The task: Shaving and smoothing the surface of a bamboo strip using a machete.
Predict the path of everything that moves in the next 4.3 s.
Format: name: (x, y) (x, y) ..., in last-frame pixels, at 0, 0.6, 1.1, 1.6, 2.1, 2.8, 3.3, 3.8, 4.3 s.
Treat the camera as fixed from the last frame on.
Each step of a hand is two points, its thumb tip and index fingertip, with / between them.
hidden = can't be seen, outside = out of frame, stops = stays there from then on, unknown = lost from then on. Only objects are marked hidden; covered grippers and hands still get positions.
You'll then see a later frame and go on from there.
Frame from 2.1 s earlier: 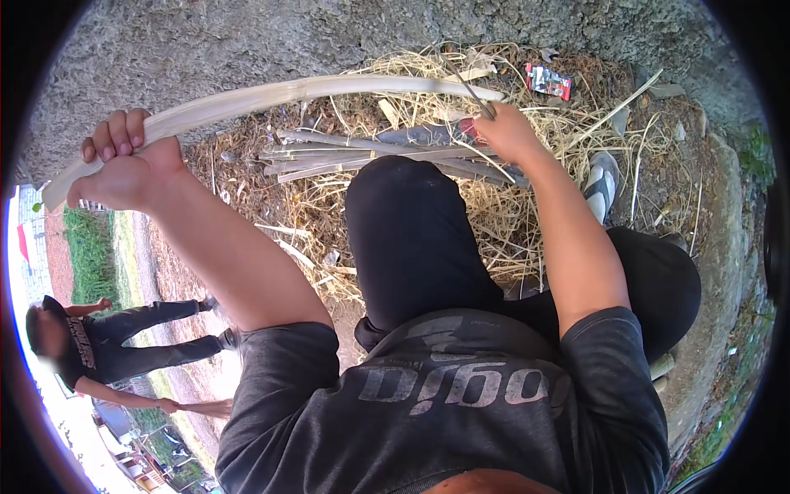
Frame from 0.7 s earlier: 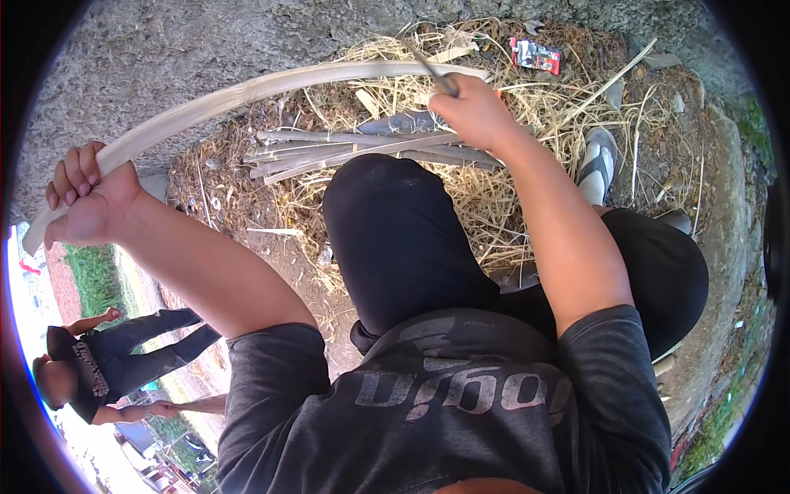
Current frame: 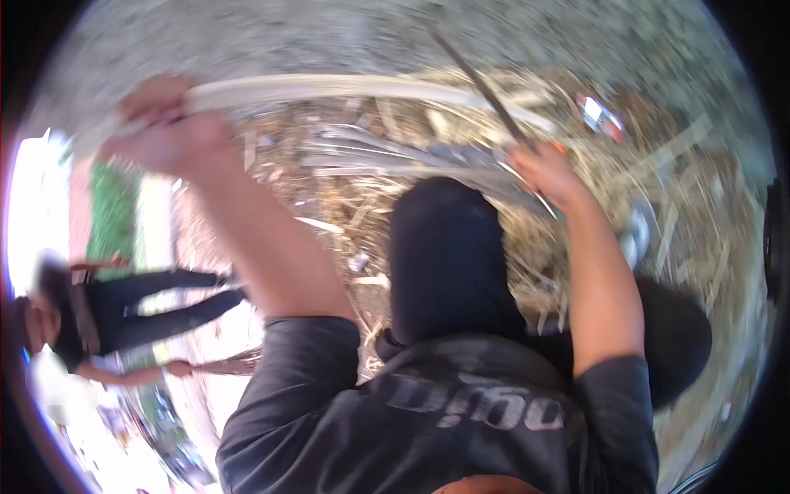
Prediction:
long pale bamboo strip: (339, 85) (240, 107) (265, 99) (267, 93) (275, 75) (330, 80) (341, 91) (350, 88) (347, 82)
machete: (484, 89) (521, 83) (528, 86) (521, 65) (485, 94) (466, 92) (527, 95) (511, 104) (492, 90)
left hand: (104, 159)/(140, 109) (103, 148)/(159, 71) (96, 134)/(160, 54) (103, 126)/(165, 53) (99, 143)/(147, 75) (89, 159)/(133, 97) (98, 176)/(138, 119) (80, 181)/(123, 125) (76, 174)/(117, 115)
right hand: (518, 149)/(520, 157) (537, 144)/(543, 150) (540, 144)/(545, 148) (535, 132)/(540, 137) (487, 141)/(509, 141) (493, 152)/(510, 156) (537, 159)/(543, 167) (530, 171)/(539, 178) (523, 162)/(531, 170)

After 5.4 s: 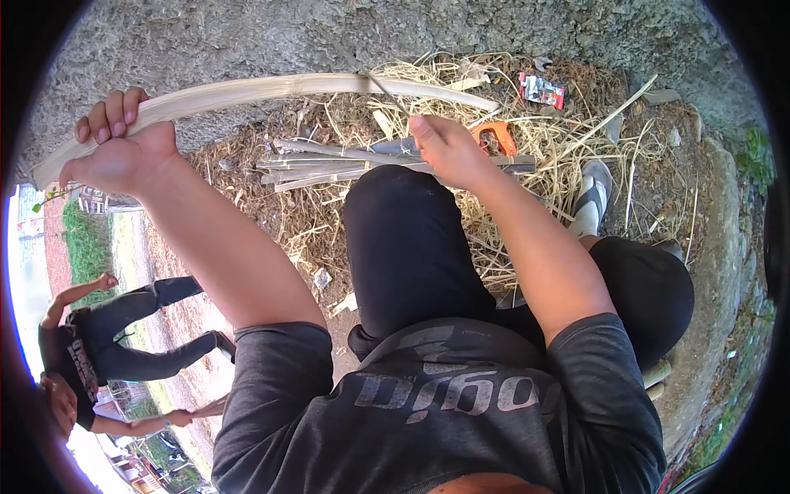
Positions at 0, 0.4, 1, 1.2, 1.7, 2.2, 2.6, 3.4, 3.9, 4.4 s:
long pale bamboo strip: (272, 88) (274, 92) (281, 98) (285, 94) (285, 97) (279, 100) (277, 99) (277, 97) (283, 80) (282, 80)
machete: (380, 86) (396, 94) (393, 75) (456, 100) (416, 103) (404, 90) (446, 100) (435, 96) (455, 93) (422, 89)
left hand: (59, 194)/(90, 130) (62, 198)/(92, 138) (64, 208)/(90, 161) (62, 202)/(88, 159) (61, 210)/(87, 164) (70, 198)/(99, 139) (74, 186)/(104, 131) (72, 187)/(103, 128) (59, 179)/(93, 117) (56, 188)/(88, 127)
right hand: (415, 114)/(425, 143) (412, 135)/(434, 142) (433, 130)/(457, 135) (463, 137)/(475, 143) (435, 144)/(444, 143) (420, 128)/(431, 128) (457, 140)/(469, 140) (460, 134)/(471, 137) (474, 131)/(487, 132) (442, 131)/(456, 135)

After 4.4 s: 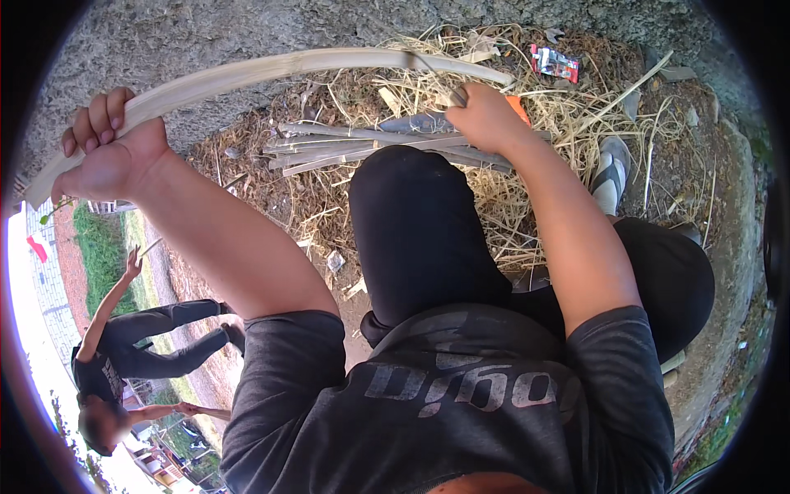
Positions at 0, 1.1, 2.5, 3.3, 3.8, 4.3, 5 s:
long pale bamboo strip: (274, 67) (286, 77) (283, 63) (277, 58) (289, 63) (291, 77) (277, 82)
machete: (426, 65) (405, 64) (351, 63) (416, 55) (382, 60) (430, 68) (416, 55)
left hand: (54, 209)/(76, 144) (66, 197)/(93, 139) (65, 181)/(92, 119) (52, 201)/(73, 135) (50, 203)/(75, 153) (60, 207)/(84, 172) (66, 207)/(89, 172)
right hand: (450, 109)/(465, 111) (443, 122)/(450, 118) (391, 73)/(417, 112) (433, 100)/(460, 104) (413, 107)/(437, 108) (446, 102)/(458, 101) (433, 95)/(451, 97)

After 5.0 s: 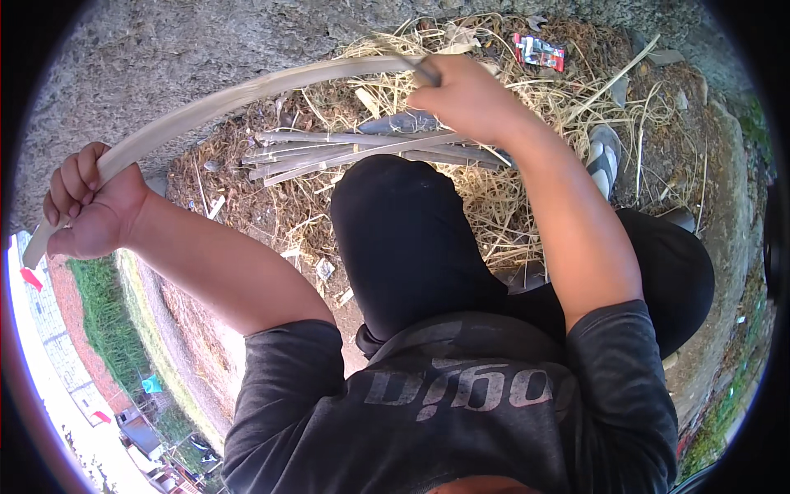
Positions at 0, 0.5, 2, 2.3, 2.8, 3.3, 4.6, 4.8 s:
machete: (395, 52) (463, 68) (435, 60) (368, 74) (365, 76) (430, 62) (450, 64) (331, 74)
left hand: (47, 252)/(62, 216) (52, 253)/(69, 222) (58, 275)/(70, 241) (52, 277)/(65, 242) (54, 263)/(67, 224) (62, 267)/(74, 227) (44, 240)/(71, 221) (37, 253)/(68, 233)
right hand: (416, 96)/(436, 96) (474, 108)/(485, 106) (441, 100)/(454, 104) (401, 118)/(422, 116) (402, 117)/(411, 112) (449, 100)/(461, 104) (463, 100)/(474, 102) (388, 118)/(405, 114)

